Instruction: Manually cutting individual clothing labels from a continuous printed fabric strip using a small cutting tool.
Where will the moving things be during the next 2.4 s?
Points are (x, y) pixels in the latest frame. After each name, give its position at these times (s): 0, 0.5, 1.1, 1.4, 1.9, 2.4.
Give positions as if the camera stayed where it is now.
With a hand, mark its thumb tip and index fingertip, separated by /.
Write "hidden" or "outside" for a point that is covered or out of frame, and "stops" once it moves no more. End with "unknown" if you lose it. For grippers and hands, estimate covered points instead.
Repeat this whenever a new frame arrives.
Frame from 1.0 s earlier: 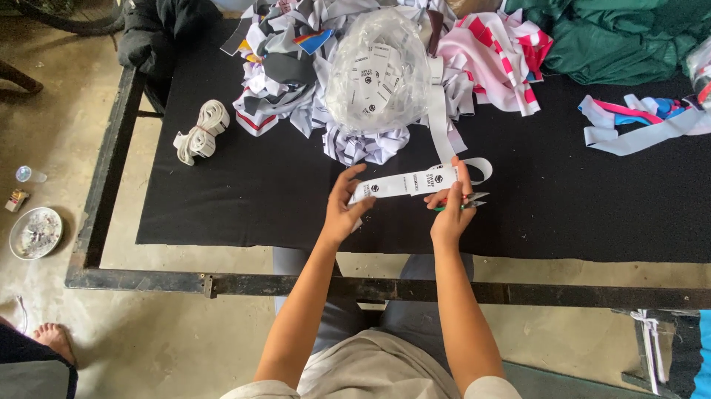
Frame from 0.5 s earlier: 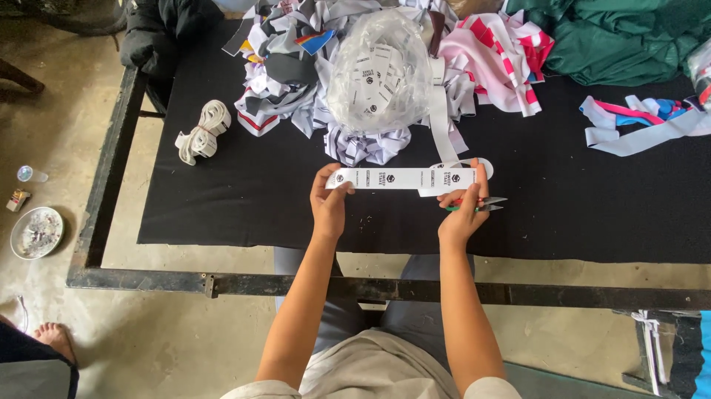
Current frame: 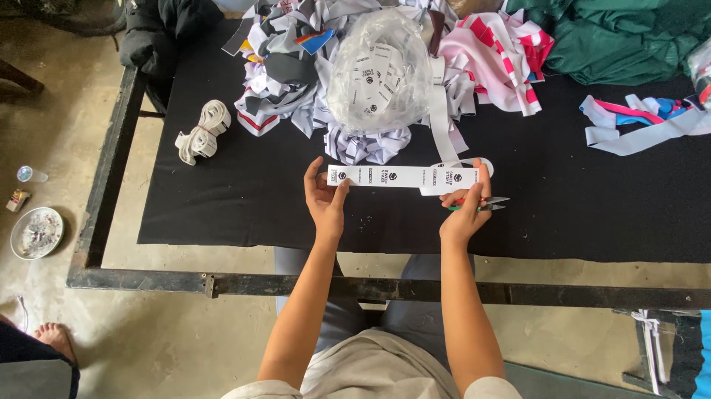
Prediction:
small green-handled thread snips: (484, 205) (484, 203) (426, 213) (395, 218) (427, 195) (422, 192)
left hand: (349, 181)/(320, 159) (342, 178)/(319, 162) (341, 179)/(324, 164) (352, 183)/(341, 164) (377, 204)/(373, 178) (378, 200)/(372, 179)
right hand: (478, 187)/(483, 168) (479, 186)/(485, 168) (399, 198)/(412, 172) (382, 208)/(381, 178) (412, 189)/(402, 172) (405, 189)/(396, 178)

